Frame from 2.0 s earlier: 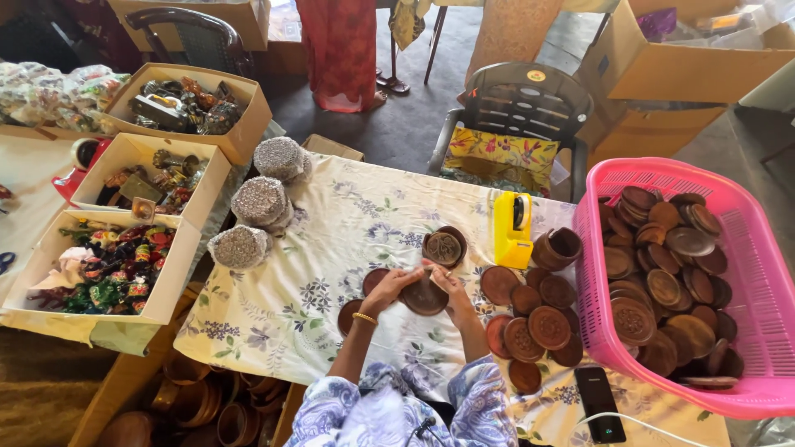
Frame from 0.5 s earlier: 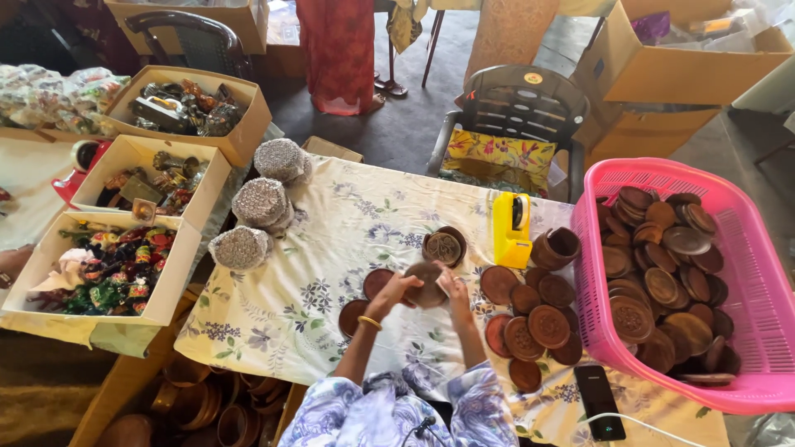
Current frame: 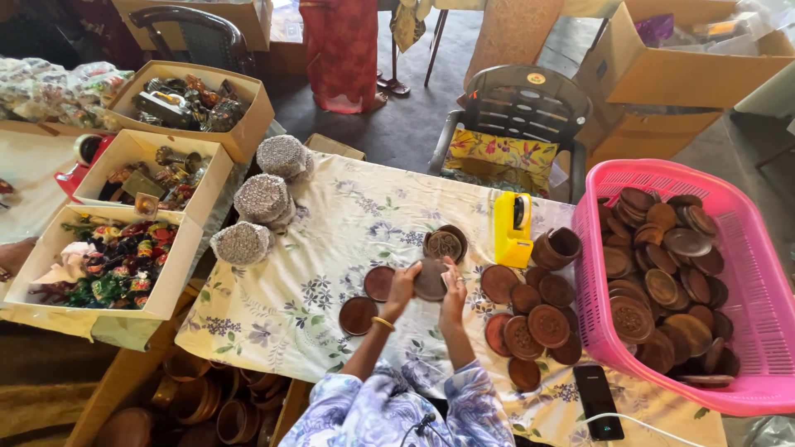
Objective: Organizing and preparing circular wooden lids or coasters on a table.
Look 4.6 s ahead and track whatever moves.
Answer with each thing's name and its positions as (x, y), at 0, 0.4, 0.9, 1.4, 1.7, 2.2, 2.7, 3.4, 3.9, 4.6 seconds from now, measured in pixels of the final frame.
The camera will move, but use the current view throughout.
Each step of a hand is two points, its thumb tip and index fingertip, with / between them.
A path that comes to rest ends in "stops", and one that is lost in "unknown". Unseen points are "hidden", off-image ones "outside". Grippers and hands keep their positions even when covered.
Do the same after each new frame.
round dark wooden coaster: (431, 279) (431, 306) (427, 270) (424, 278) (429, 281) (426, 274) (425, 295) (436, 284) (421, 285) (428, 286)
small pale piece of sandpaper: (448, 279) (429, 279) (445, 278) (441, 274) (444, 277) (443, 276) hidden hidden hidden hidden
left hand: (418, 264)/(429, 272) (426, 282)/(432, 284) (414, 264)/(424, 273) (414, 263)/(421, 269) (420, 272)/(427, 279) (417, 261)/(424, 268) (418, 266)/(433, 276) (409, 264)/(426, 260) (410, 265)/(429, 266) (401, 263)/(435, 268)
right hand: (441, 272)/(437, 258) (439, 280)/(422, 270) (444, 270)/(446, 254) (435, 270)/(429, 255) (445, 272)/(437, 258) (444, 269)/(443, 256) (420, 281)/(420, 256) (421, 279)/(418, 254) (428, 278)/(426, 256) (432, 269)/(435, 249)

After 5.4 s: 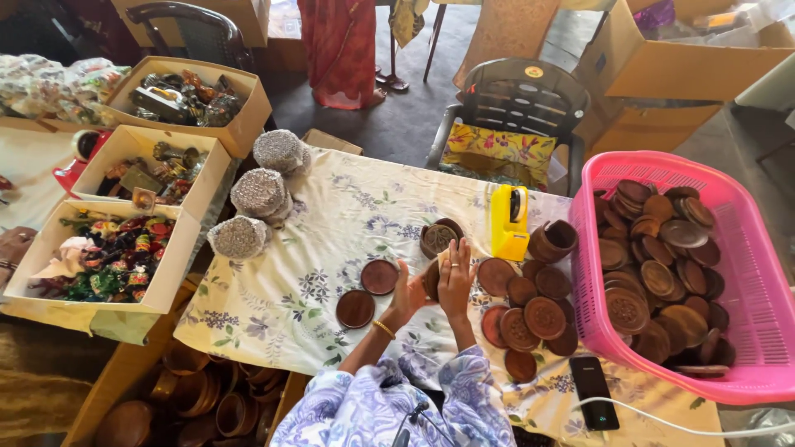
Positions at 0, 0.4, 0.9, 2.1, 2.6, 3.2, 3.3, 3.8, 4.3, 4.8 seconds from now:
round dark wooden coaster: (434, 281) (430, 288) (427, 301) (424, 298) (415, 287) (422, 297) (422, 289) (419, 290) (419, 293) (413, 281)
left hand: (398, 260)/(440, 261) (410, 263)/(441, 269) (432, 276)/(422, 287) (422, 271)/(430, 280) (402, 263)/(426, 259) (417, 270)/(426, 273) (422, 269)/(422, 275) (411, 266)/(441, 265) (415, 267)/(434, 261) (404, 261)/(427, 257)
right hand: (438, 263)/(447, 241) (433, 267)/(445, 243) (431, 268)/(425, 262) (423, 269)/(418, 258) (409, 272)/(414, 247) (419, 272)/(416, 251) (432, 267)/(427, 249) (417, 269)/(412, 249) (420, 274)/(420, 249) (412, 283)/(415, 256)

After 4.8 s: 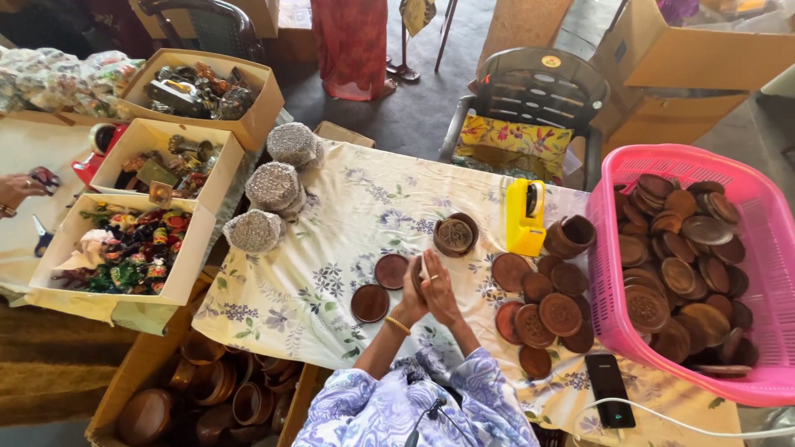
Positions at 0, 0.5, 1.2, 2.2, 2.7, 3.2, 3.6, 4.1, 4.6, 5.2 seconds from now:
round dark wooden coaster: (421, 278) (421, 275) (434, 290) (425, 280) (423, 274) (448, 296) (445, 298) (441, 294) stops
small pale piece of sandpaper: (425, 267) hidden hidden hidden hidden (468, 271) (448, 275) (450, 279) (458, 279) (446, 277)
left hand: (412, 258)/(435, 254) (409, 259)/(437, 256) (412, 271)/(444, 269) (404, 263)/(436, 261) (398, 259)/(433, 255) (454, 312)/(459, 292) (452, 303)/(452, 296) (446, 303)/(444, 296) (445, 292)/(441, 285) (441, 287)/(444, 278)
right hand: (420, 281)/(423, 253) (415, 293)/(417, 261) (403, 293)/(393, 274) (424, 282)/(437, 259) (436, 283)/(439, 262) (468, 275)/(469, 257) (449, 280)/(443, 271) (452, 278)/(446, 273) (458, 279)/(456, 271) (450, 279)/(450, 267)

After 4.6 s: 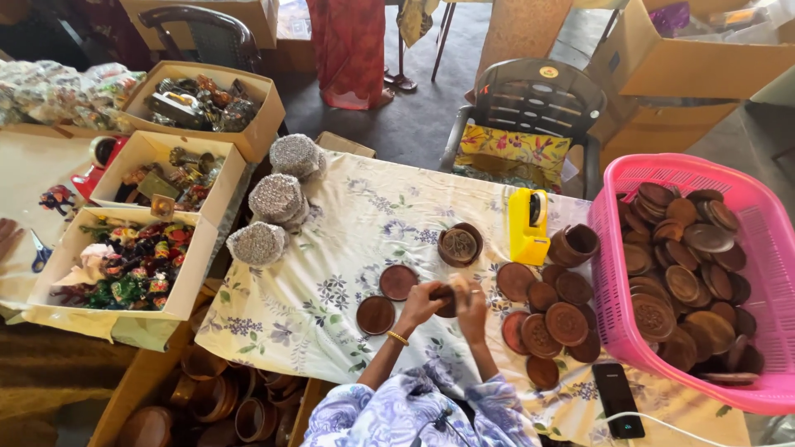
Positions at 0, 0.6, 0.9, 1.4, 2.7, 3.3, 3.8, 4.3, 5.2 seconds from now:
small pale piece of sandpaper: (460, 284) (448, 283) (445, 285) (441, 289) (434, 295) (459, 292) (461, 292) (443, 295) (462, 294)
left hand: (447, 298)/(443, 291) (443, 293)/(446, 284) (447, 286)/(444, 274) (442, 304)/(443, 298) (445, 307)/(444, 302) (445, 301)/(443, 293) (449, 309)/(443, 300) (454, 309)/(450, 302) (452, 304)/(446, 296)
right hand: (459, 285)/(457, 277) (452, 285)/(452, 272) (470, 288)/(462, 285) (444, 290)/(442, 277) (441, 297)/(436, 285) (453, 294)/(451, 282) (455, 291)/(459, 275) (453, 292)/(448, 281) (463, 289)/(458, 278)

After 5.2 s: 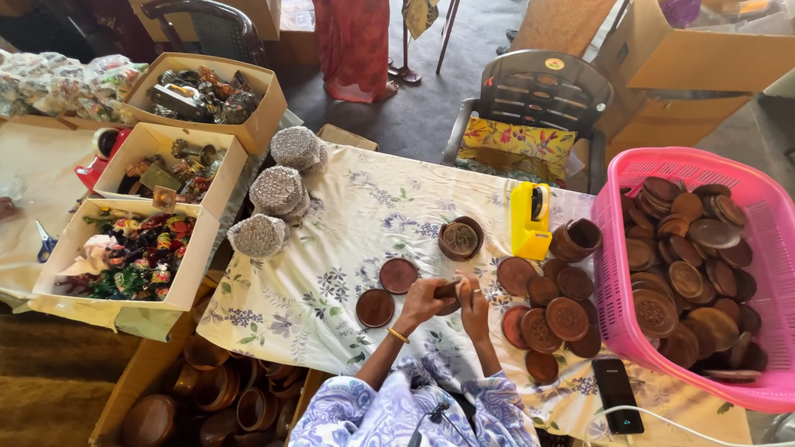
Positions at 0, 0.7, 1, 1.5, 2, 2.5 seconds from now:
round dark wooden coaster: (447, 296) (442, 288) (434, 280) (432, 290) (431, 300) (439, 292)
small pale piece of sandpaper: (463, 287) (449, 278) (448, 276) hidden hidden hidden
left hand: (453, 297)/(447, 289) (427, 274)/(444, 277) (416, 272)/(435, 271) (405, 267)/(442, 274) (415, 267)/(443, 286) (423, 272)/(441, 279)
right hand: (464, 282)/(459, 271) (451, 280)/(450, 261) (441, 284)/(444, 265) (432, 287)/(438, 264) (428, 291)/(433, 265) (440, 298)/(447, 274)

